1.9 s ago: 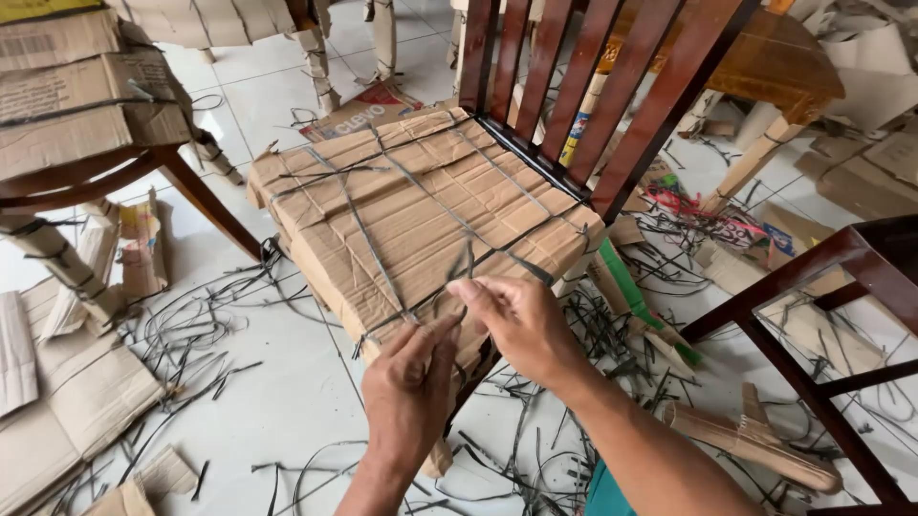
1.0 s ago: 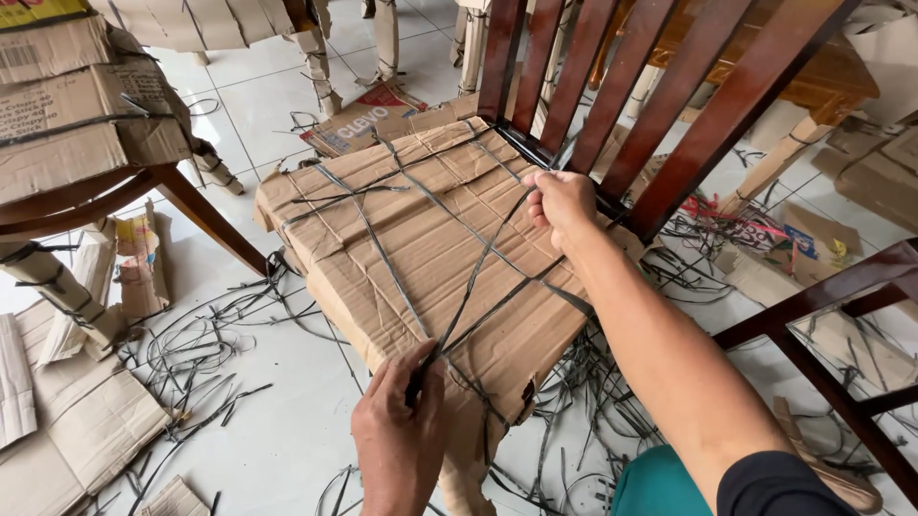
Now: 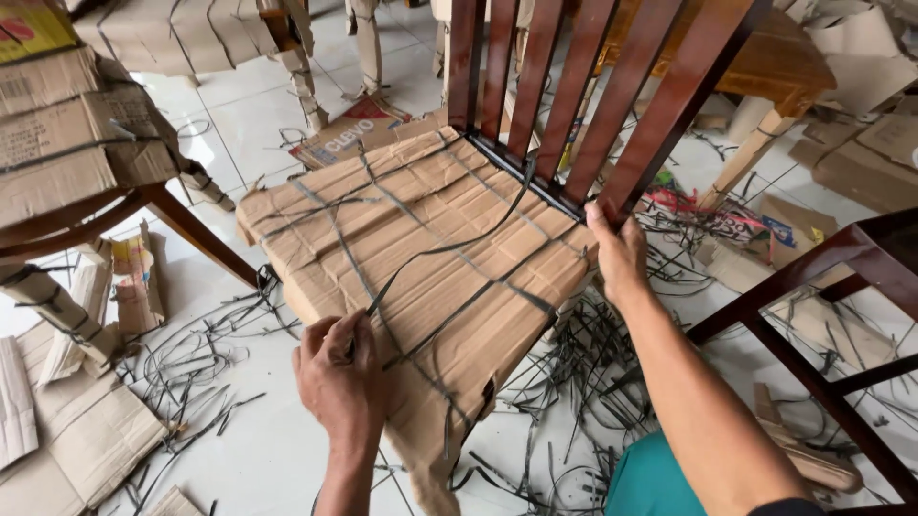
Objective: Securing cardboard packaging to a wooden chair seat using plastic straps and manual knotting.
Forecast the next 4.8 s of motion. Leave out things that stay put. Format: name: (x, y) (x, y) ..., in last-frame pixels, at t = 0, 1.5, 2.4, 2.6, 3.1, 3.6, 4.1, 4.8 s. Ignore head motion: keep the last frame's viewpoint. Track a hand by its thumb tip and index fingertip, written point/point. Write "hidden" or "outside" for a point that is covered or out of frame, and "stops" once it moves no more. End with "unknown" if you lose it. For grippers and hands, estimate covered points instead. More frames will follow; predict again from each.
dark wooden slat-back chair with cardboard-wrapped seat: (445, 236) (453, 280) (419, 320) (361, 385) (364, 392) (379, 392) (389, 337) (515, 335)
long black plastic strap: (452, 247) (277, 394) stops
left hand: (365, 323)/(362, 312) (250, 336)/(216, 314) (171, 471)/(130, 452) (93, 513)/outside outside outside/(464, 492) (496, 501)/(459, 490) (528, 506)/outside
right hand: (592, 209)/(594, 220) (562, 303)/(555, 296) (508, 414)/(504, 412) (491, 471)/(475, 440) (530, 437)/(522, 447) (558, 338)/(545, 324) (516, 258)/(500, 251) (653, 313)/(644, 321)

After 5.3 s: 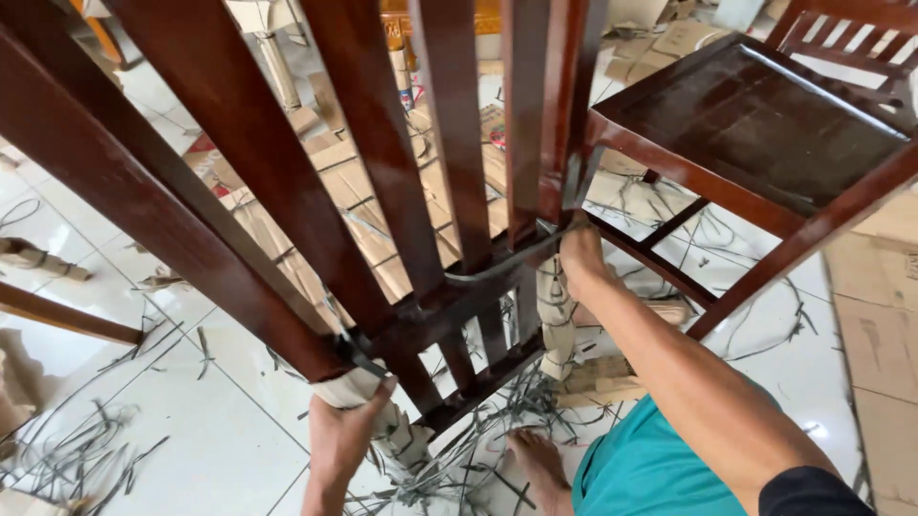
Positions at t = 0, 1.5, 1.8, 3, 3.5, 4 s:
dark wooden slat-back chair with cardboard-wrapped seat: (409, 258) (358, 179) (348, 176) (363, 176) stops
long black plastic strap: (495, 268) (392, 216) (381, 207) (411, 201) (408, 165) (400, 171)
left hand: (392, 380)/(381, 371) (314, 246)/(300, 267) (311, 236)/(286, 282) (317, 240)/(299, 255) (320, 240)/(299, 255) (323, 247)/(302, 263)
right hand: (581, 227)/(554, 226) (484, 263)/(479, 265) (445, 271)/(451, 278) (442, 294)/(438, 281) (410, 219)/(408, 222) (401, 208)/(405, 222)

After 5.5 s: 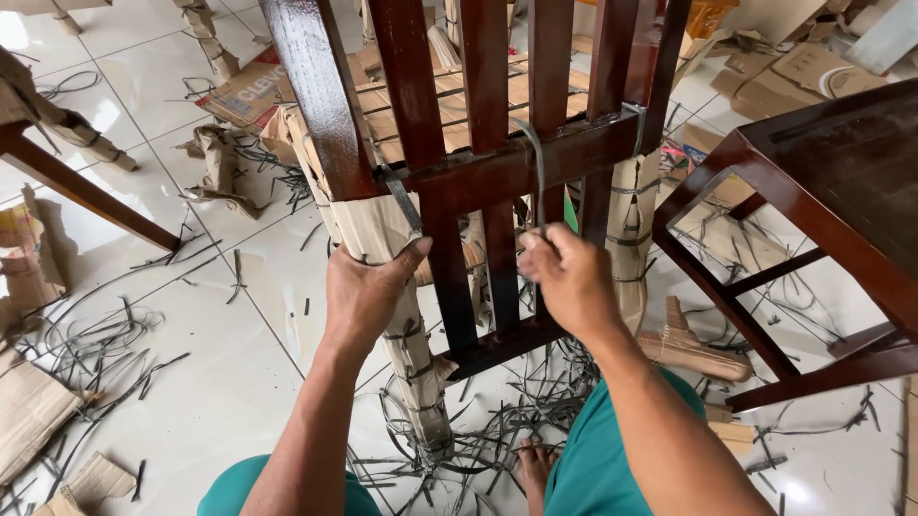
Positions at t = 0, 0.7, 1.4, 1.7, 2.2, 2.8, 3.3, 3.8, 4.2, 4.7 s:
dark wooden slat-back chair with cardboard-wrapped seat: (495, 169) (498, 194) (498, 194) (498, 195) (500, 200) (503, 203) (511, 216) (525, 221) (527, 209) (521, 208)
long black plastic strap: (539, 172) (542, 188) (541, 186) (536, 191) (548, 188) (537, 203) (487, 165) stops
left hand: (443, 239)/(405, 256) (456, 259)/(411, 266) (456, 259)/(410, 267) (454, 262)/(408, 271) (455, 264)/(411, 270) (458, 269)/(409, 276) (463, 294)/(414, 286) (493, 356)/(444, 324) (551, 375)/(510, 351) (363, 243)/(365, 261)
right hand: (532, 248)/(525, 250) (536, 244)/(540, 246) (544, 240)/(540, 225) (535, 247)/(534, 254) (548, 233)/(542, 241) (528, 260)/(532, 281) (601, 249)/(643, 214) (623, 274)/(668, 254) (664, 223)/(635, 227) (680, 259)/(684, 235)

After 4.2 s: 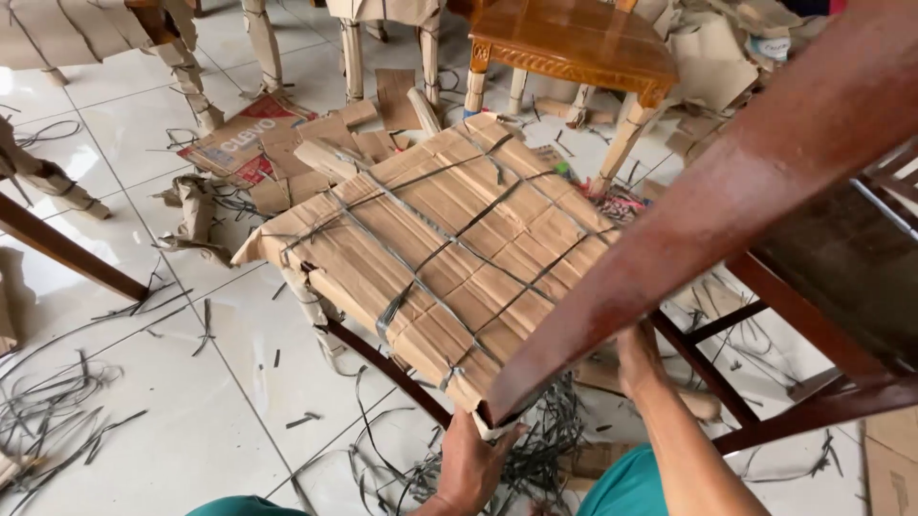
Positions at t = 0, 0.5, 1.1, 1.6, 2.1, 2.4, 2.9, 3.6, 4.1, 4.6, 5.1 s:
dark wooden slat-back chair with cardboard-wrapped seat: (495, 265) (487, 267) (474, 262) (417, 260) (438, 225) (449, 226) (446, 219) (448, 214) (442, 222) (459, 222) (471, 192)
left hand: (522, 428)/(481, 403) (335, 300)/(337, 318) (276, 227)/(279, 239) (171, 364)/(169, 397) (425, 416)/(415, 405) (430, 416)/(433, 410) (247, 182)/(266, 209) (261, 233)/(254, 241) (268, 290)/(257, 279) (271, 299)/(275, 305) (280, 214)/(284, 245)
right hand: (617, 282)/(594, 284) (630, 317)/(635, 293) (488, 375)/(550, 360) (495, 343)/(517, 353) (548, 210)/(600, 205) (543, 245)/(554, 237) (523, 288)/(516, 283) (557, 227)/(547, 237) (578, 274)/(576, 276) (685, 267)/(643, 249) (702, 281)/(698, 264)

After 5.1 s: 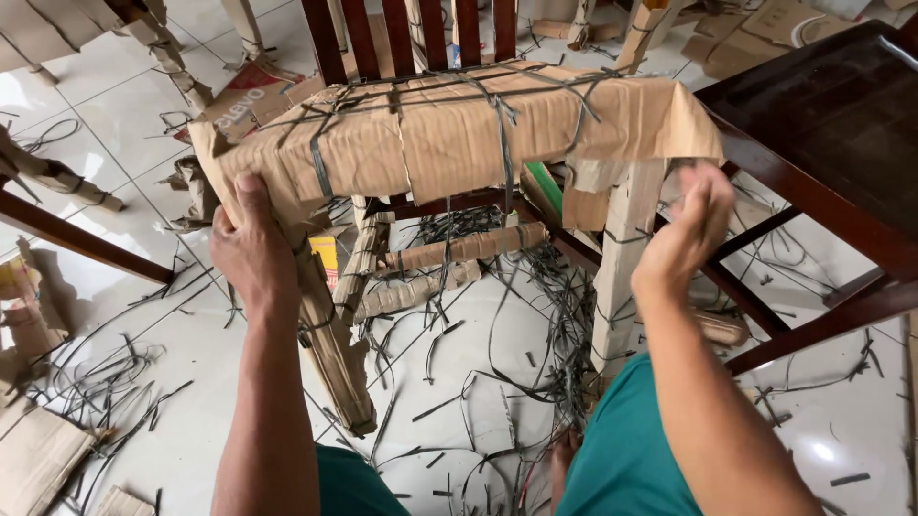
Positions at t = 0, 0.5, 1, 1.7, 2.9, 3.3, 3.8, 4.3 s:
dark wooden slat-back chair with cardboard-wrapped seat: (452, 122) (443, 133) (448, 160) (461, 184) (462, 243) (471, 252) stops
long black plastic strap: (502, 122) (502, 122) (506, 173) (515, 217) (530, 305) (524, 303) (519, 319) (441, 323)
left hand: (249, 167)/(266, 201) (260, 185)/(272, 220) (264, 270)/(276, 276) (278, 365)/(258, 330) (298, 435)/(280, 401) (312, 441)/(257, 442) (524, 412)/(547, 375) (458, 398)/(473, 382)
right hand: (708, 182)/(705, 166) (425, 285)/(466, 286) (450, 341)/(449, 369) (519, 359)/(501, 396) (604, 439)/(614, 488) (623, 419)/(635, 473) (582, 494)/outside (571, 495)/(533, 436)

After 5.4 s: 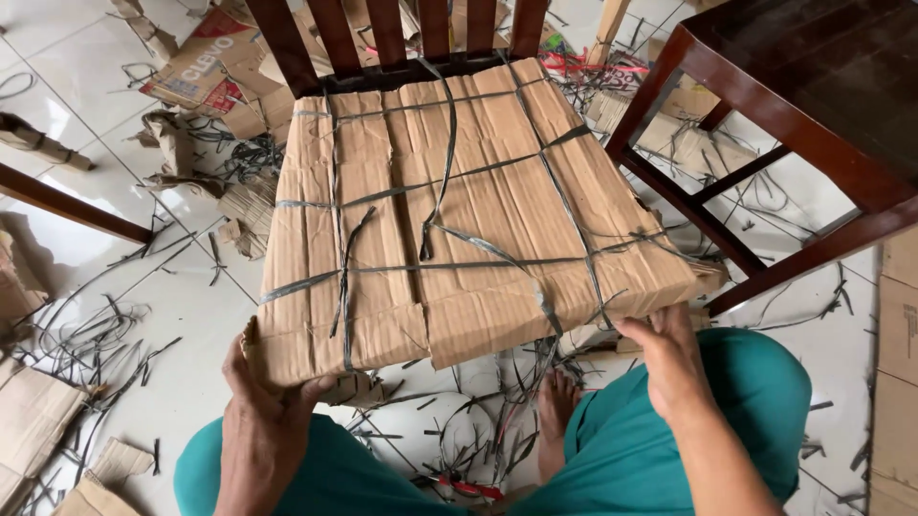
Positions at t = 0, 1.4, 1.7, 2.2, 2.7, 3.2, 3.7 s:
dark wooden slat-back chair with cardboard-wrapped seat: (452, 193) (422, 96) (421, 90) (423, 95) (430, 124) (445, 162) (447, 173)
long black plastic strap: (438, 226) (447, 105) (470, 68) (472, 86) (494, 157) (509, 212) (533, 239)
left hand: (327, 379)/(251, 331) (275, 206)/(192, 175) (273, 213)/(205, 185) (273, 224)/(208, 193) (302, 287)/(229, 261) (335, 349)/(249, 328) (364, 394)/(267, 401)
right hand: (620, 325)/(645, 276) (482, 242)/(480, 267) (477, 306)/(475, 322) (541, 226)/(568, 216) (548, 298)/(529, 322) (571, 366)/(544, 389) (597, 370)/(568, 393)

